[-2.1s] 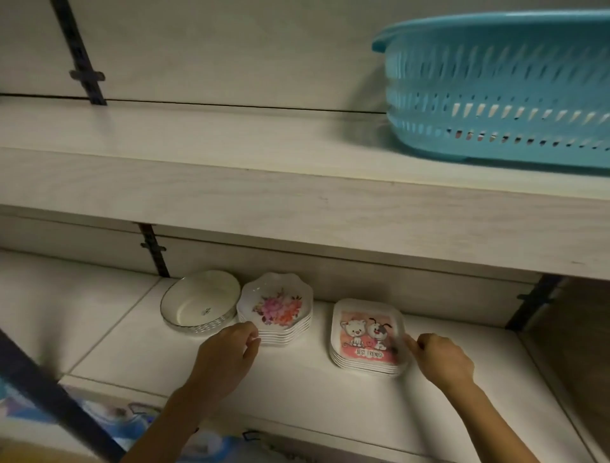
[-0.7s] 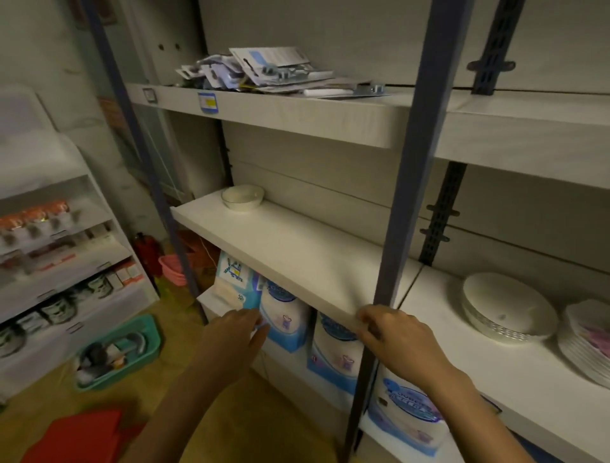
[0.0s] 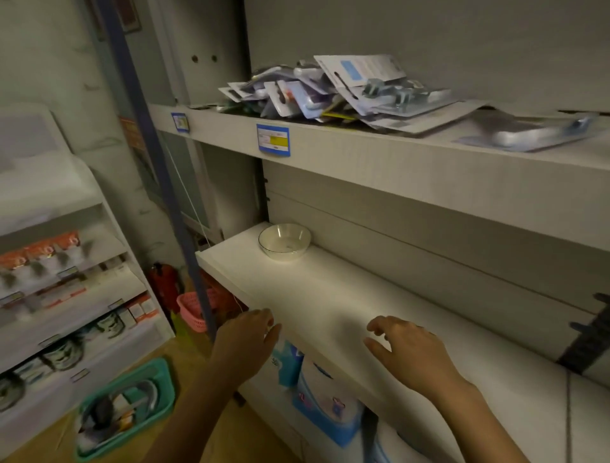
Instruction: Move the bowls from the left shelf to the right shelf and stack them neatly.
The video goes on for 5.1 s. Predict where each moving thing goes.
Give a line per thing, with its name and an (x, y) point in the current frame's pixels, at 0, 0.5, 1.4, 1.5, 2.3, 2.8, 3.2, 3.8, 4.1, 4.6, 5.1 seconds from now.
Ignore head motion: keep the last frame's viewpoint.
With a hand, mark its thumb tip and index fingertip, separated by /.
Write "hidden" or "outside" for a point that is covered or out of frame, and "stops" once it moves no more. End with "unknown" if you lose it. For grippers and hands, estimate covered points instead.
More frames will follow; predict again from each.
cream bowl with dark rim: (285, 240) (285, 240) (284, 239) (283, 239) (304, 239) (331, 290) (389, 433) hidden hidden hidden hidden
cream bowl with dark rim: hidden hidden hidden hidden (279, 238) (299, 240) (335, 293) outside outside outside outside
left hand: (281, 316)/(275, 320) (256, 259)/(253, 261) (235, 237)/(235, 241) (234, 238)/(234, 241) (265, 242)/(260, 256) (274, 245)/(269, 253) (301, 281)/(285, 291) outside outside outside outside
right hand: (360, 330)/(360, 317) (310, 274)/(316, 278) (291, 252)/(293, 259) (290, 253)/(292, 258) (316, 258)/(299, 266) (342, 327)/(320, 332) outside unknown

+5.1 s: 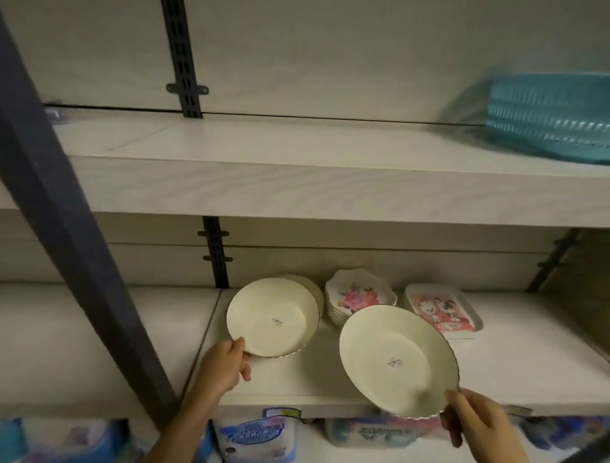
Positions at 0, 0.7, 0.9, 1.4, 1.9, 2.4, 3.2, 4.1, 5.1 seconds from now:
cream bowl with dark rim: (398, 361) (344, 302) (310, 288) (289, 297) (289, 302) (283, 331) (282, 338) stops
cream bowl with dark rim: (273, 317) (281, 298) (263, 300) hidden hidden hidden hidden hidden hidden
stack of cream bowls: (310, 291) (310, 291) (310, 291) (310, 291) (287, 335) (283, 371) (283, 380) (284, 371) (284, 371)
stack of scalloped floral plates: (359, 295) (359, 295) (359, 295) (359, 295) (359, 295) (359, 295) (359, 295) (359, 302) (472, 300)
left hand: (241, 339)/(249, 362) (265, 305)/(265, 330) (247, 306)/(247, 331) (235, 310)/(233, 331) (256, 307)/(253, 300) (248, 341)/(242, 332) (271, 324)/(260, 305) (334, 303)/(328, 302) (456, 300)/(462, 299)
right hand: (443, 389)/(446, 425) (381, 320)/(379, 342) (342, 304)/(337, 320) (317, 306)/(314, 327) (311, 317)/(311, 319) (312, 343)/(312, 352) (358, 340)/(352, 345) (383, 298)/(383, 300) (512, 301)/(499, 298)

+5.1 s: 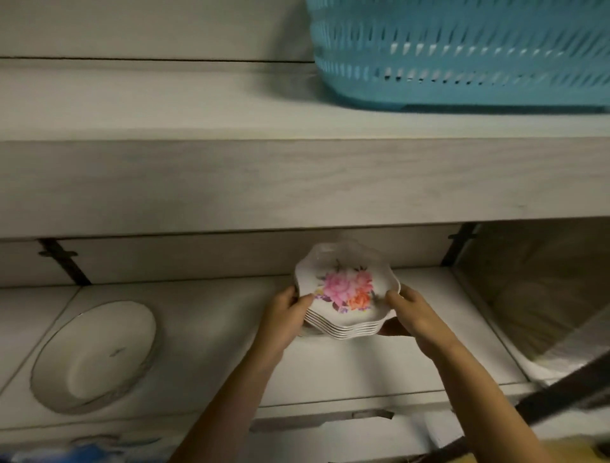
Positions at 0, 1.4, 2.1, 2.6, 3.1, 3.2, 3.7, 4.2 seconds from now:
stack of scalloped floral plates: (346, 290) (440, 322) (440, 322) (440, 322) (440, 322) (440, 322) (431, 322) (420, 320)
stack of square cartoon plates: hidden (327, 302) (272, 328) (236, 350) (229, 356) stops
left hand: (313, 296)/(320, 294) (296, 297)/(288, 291) (233, 332)/(239, 326) (194, 353)/(201, 347) (185, 354)/(191, 345) (188, 341)/(189, 322) (352, 307)/(347, 294) (389, 301)/(388, 302)
right hand: (383, 292)/(374, 287) (353, 290)/(355, 279) (303, 333)/(300, 310) (266, 354)/(268, 329) (255, 355)/(265, 328) (266, 346)/(283, 326) (477, 324)/(488, 307) (463, 341)/(464, 330)

